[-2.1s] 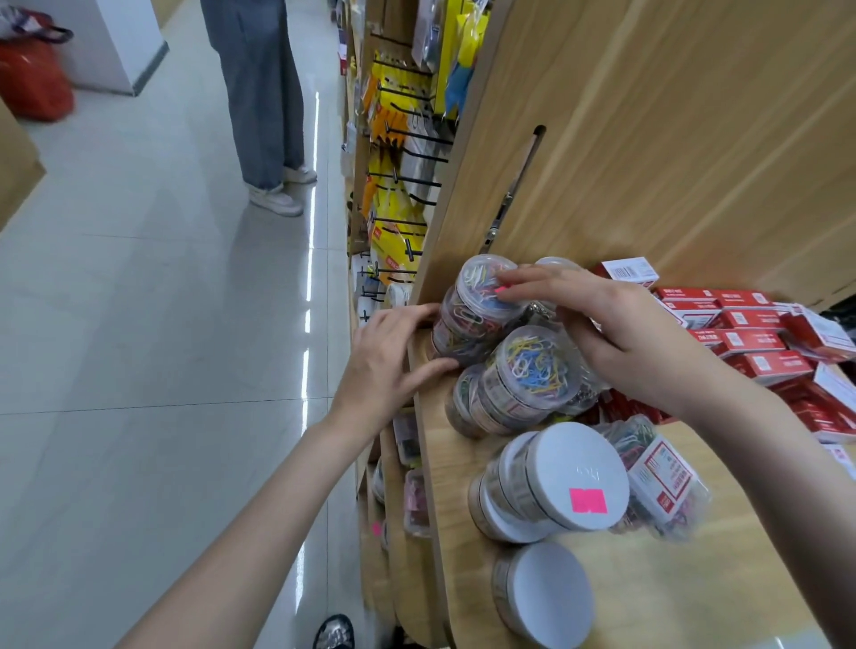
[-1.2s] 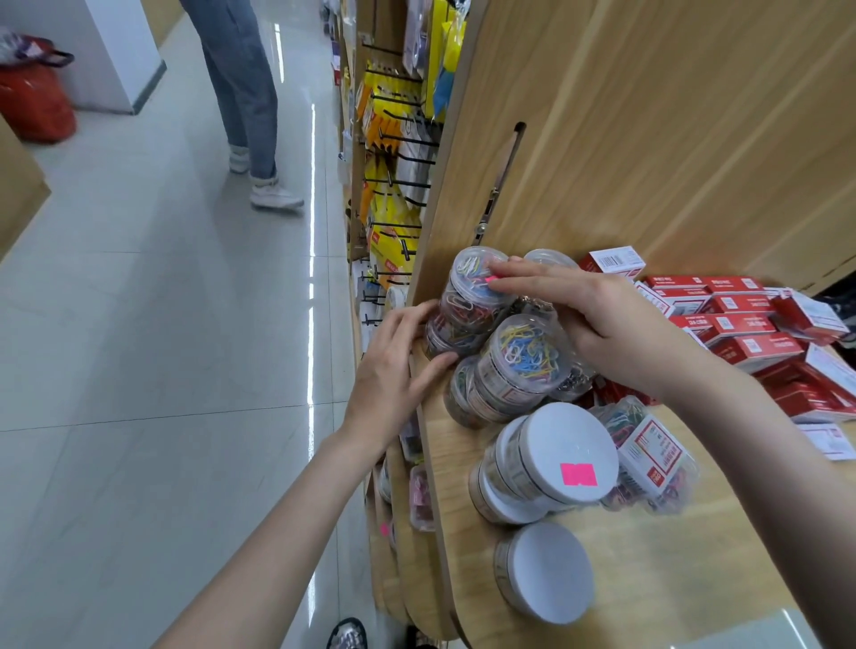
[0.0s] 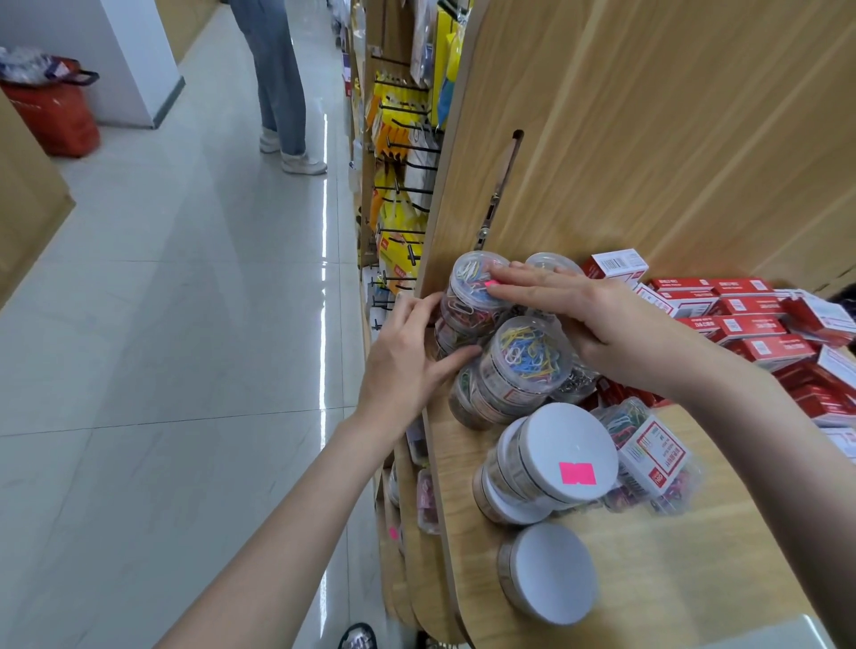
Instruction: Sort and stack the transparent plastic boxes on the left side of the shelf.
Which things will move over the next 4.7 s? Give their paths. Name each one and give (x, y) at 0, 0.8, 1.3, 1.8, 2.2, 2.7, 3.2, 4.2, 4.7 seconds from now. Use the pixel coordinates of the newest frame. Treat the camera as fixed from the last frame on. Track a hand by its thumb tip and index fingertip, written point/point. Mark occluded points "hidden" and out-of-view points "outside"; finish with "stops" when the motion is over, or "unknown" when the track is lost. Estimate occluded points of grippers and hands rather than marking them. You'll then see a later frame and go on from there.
white-lidded jar with pink sticker: (563, 455) (563, 455) (563, 455) (563, 455) (563, 455) (563, 455) (563, 455) (559, 454) (593, 431)
clear round tub of colored paper clips: (524, 361) (524, 361) (524, 361) (524, 361) (516, 355) stops
left hand: (480, 346)/(443, 294) (477, 346)/(446, 299) (473, 349)/(446, 302) (476, 420)/(460, 360) (502, 420)/(474, 353) (493, 413)/(471, 354) (497, 414)/(470, 357) (526, 504)/(505, 423) (534, 504)/(505, 419)
right hand: (568, 319)/(486, 282) (581, 321)/(488, 281) (578, 320)/(488, 283) (577, 391)/(539, 352) (550, 377)/(531, 342) (551, 366)/(530, 336) (551, 369)/(530, 339) (560, 512)/(560, 447) (585, 490)/(607, 424)

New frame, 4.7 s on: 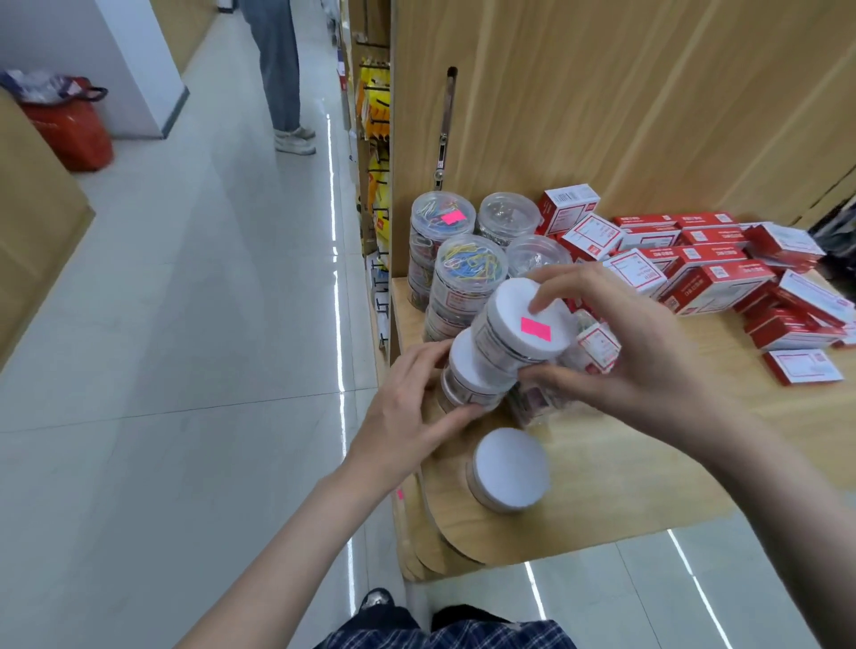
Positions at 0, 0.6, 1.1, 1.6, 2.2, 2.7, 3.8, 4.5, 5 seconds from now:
white-lidded jar with pink sticker: (526, 325) (513, 446) (513, 428) (520, 422) (517, 418) (499, 409) (497, 415) (495, 419) (486, 414)
white-lidded jar: (473, 369) (489, 366) (489, 366) (487, 366) (480, 362) (470, 349) stops
white-lidded jar: (508, 470) (508, 470) (508, 470) (508, 470) (508, 470) (508, 470) (482, 459) (485, 463) (475, 460)
left hand: (487, 405)/(464, 337) (506, 527)/(462, 436) (478, 424)/(434, 365) (494, 400)/(460, 342) (459, 409)/(446, 351) (454, 401)/(441, 353) (464, 464)/(447, 387) (466, 468)/(458, 397) (506, 475)/(466, 410)
right hand: (516, 372)/(530, 310) (545, 481)/(542, 445) (539, 471)/(538, 420) (544, 465)/(545, 417) (547, 462)/(545, 416) (535, 449)/(525, 405) (556, 441)/(537, 419) (539, 433)/(536, 428) (524, 442)/(512, 416)

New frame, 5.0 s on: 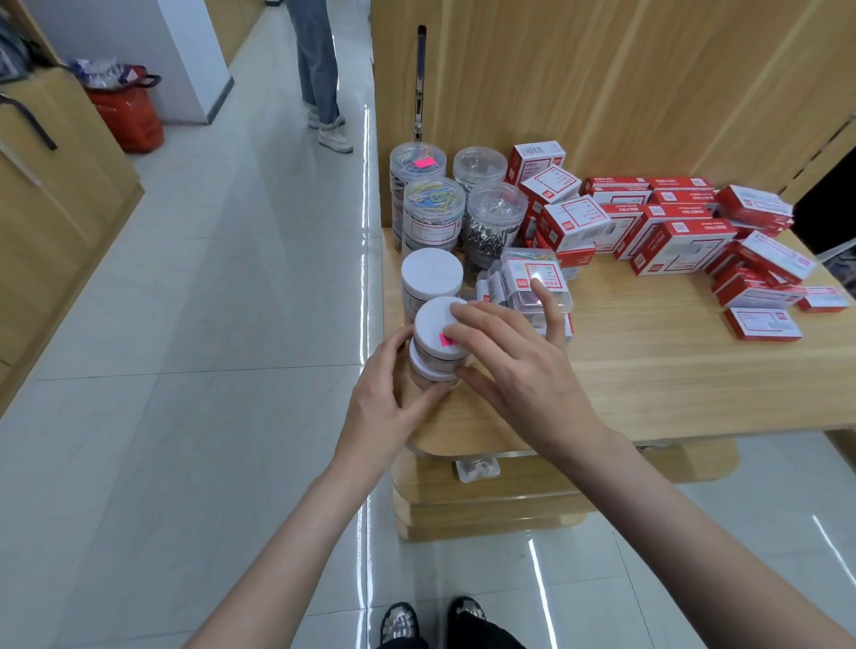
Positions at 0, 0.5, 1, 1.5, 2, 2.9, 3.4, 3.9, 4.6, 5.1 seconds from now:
white-lidded jar with pink sticker: (441, 332) (438, 331) (439, 333) (466, 324) stops
clear rectangular box of colored clips: (535, 280) (535, 280) (535, 280) (535, 280) (529, 289) (558, 264) (515, 376) (500, 358) (519, 357) (510, 362)
clear rectangular box with handwritten tag: hidden hidden hidden hidden hidden (553, 284) (553, 284) (553, 284) (553, 284) (515, 285)
left hand: (451, 380)/(422, 325) (447, 383)/(419, 330) (448, 382)/(420, 329) (420, 318)/(421, 275) (483, 274)/(488, 260) (468, 313)/(464, 294) (466, 313)/(461, 298) (465, 309)/(462, 294) (544, 383)/(535, 333) (501, 402)/(521, 339)
right hand: (464, 348)/(457, 327) (456, 342)/(451, 327) (455, 344)/(452, 330) (542, 303)/(549, 269) (527, 334)/(529, 262) (543, 311)/(557, 235) (525, 414)/(508, 351) (498, 404)/(496, 336) (555, 330)/(527, 294) (543, 322)/(508, 295)

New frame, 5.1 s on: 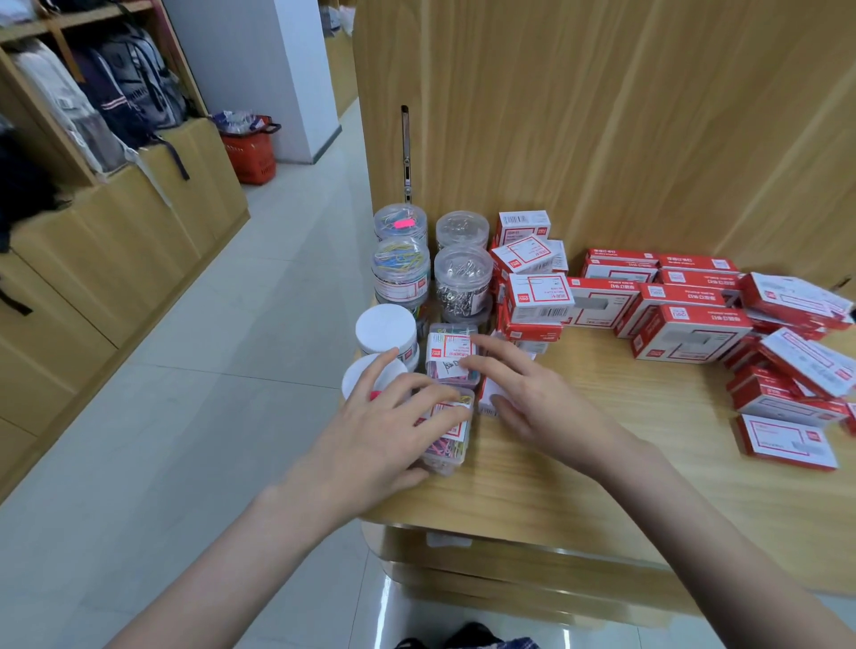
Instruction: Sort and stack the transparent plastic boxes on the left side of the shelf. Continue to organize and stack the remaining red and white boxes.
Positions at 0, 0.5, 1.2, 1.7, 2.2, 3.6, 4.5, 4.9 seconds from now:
left hand: (433, 471)/(458, 408) (445, 465)/(452, 393) (418, 382)/(422, 347) (409, 300)/(426, 261) (406, 296)/(427, 258) (412, 398)/(416, 355) (407, 281)/(409, 244) (432, 266)/(412, 206)
right hand: (499, 394)/(464, 360) (484, 419)/(478, 374) (493, 386)/(499, 341) (506, 309)/(464, 257) (483, 323)/(476, 257) (415, 450)/(451, 376) (480, 303)/(477, 274) (457, 294)/(464, 247)

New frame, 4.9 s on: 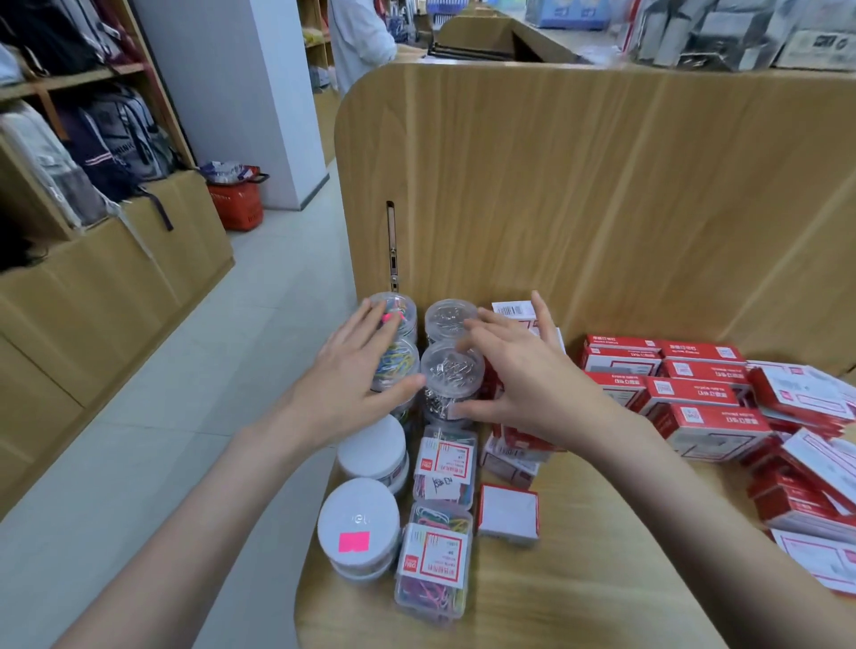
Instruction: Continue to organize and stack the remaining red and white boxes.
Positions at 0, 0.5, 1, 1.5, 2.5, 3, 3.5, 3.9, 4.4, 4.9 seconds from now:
small red and white paper clip box: (519, 357) (519, 357) (523, 354) (643, 378) (609, 527) stops
small red and white paper clip box: (548, 404) (548, 404) (548, 404) (562, 408) (557, 506) stops
red and white staple box: (618, 388) (618, 388) (618, 388) (618, 388) (618, 388) (618, 388) (618, 388) (618, 388) (593, 390) (613, 391)
left hand: (423, 379)/(400, 299) (427, 379)/(408, 299) (541, 420)/(522, 356) (575, 436)/(550, 381) (572, 539)/(540, 483) (547, 366)/(534, 349) (512, 338)/(501, 329) (505, 341)/(505, 333) (511, 361)/(516, 365) (512, 362)/(515, 364)
right hand: (451, 400)/(457, 345) (521, 329)/(520, 305) (544, 363)/(526, 339) (644, 394)/(670, 376) (616, 497)/(615, 460) (553, 383)/(553, 329) (552, 393)/(555, 337) (573, 369)/(568, 349) (597, 390)/(572, 359) (636, 392)/(590, 364)

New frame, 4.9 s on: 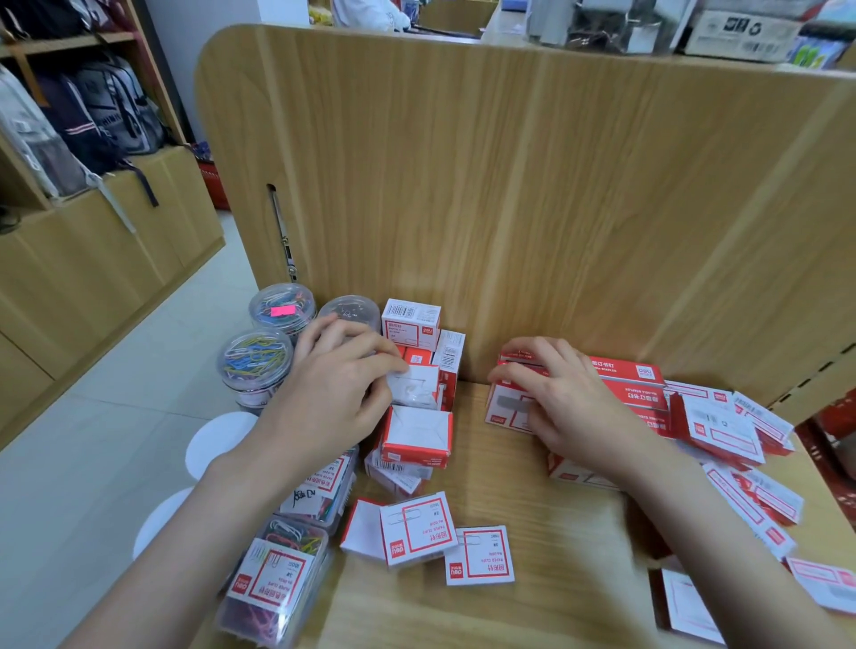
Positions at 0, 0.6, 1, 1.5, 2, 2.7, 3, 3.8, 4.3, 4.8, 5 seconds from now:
small red box with white face: (417, 435) (417, 435) (504, 371) (469, 402) (466, 410) (467, 389) stops
red and white staple box: (512, 407) (526, 471) (526, 471) (526, 471) (526, 471) (526, 471) (511, 469) (517, 402) (522, 406) (523, 455) (523, 455)
red and white staple box: (520, 427) (520, 427) (520, 427) (520, 427) (520, 427) (520, 427) (492, 422) (519, 374) (525, 384) (531, 394) (533, 398)
left hand: (388, 370)/(404, 371) (390, 376)/(405, 371) (391, 381)/(405, 372) (392, 379)/(407, 373) (392, 378)/(407, 372) (392, 376)/(405, 373) (389, 379)/(404, 374) (393, 376)/(404, 373) (389, 381)/(404, 376) (387, 395)/(404, 371) (419, 481)/(419, 461)
right hand: (539, 409)/(494, 376) (445, 456)/(443, 415) (505, 361)/(505, 337) (484, 372)/(474, 375) (443, 427)/(455, 387) (473, 392)/(477, 371) (504, 506)/(473, 391) (533, 411)/(500, 364) (517, 437)/(498, 364) (491, 472)/(478, 391) (463, 567)/(458, 503)

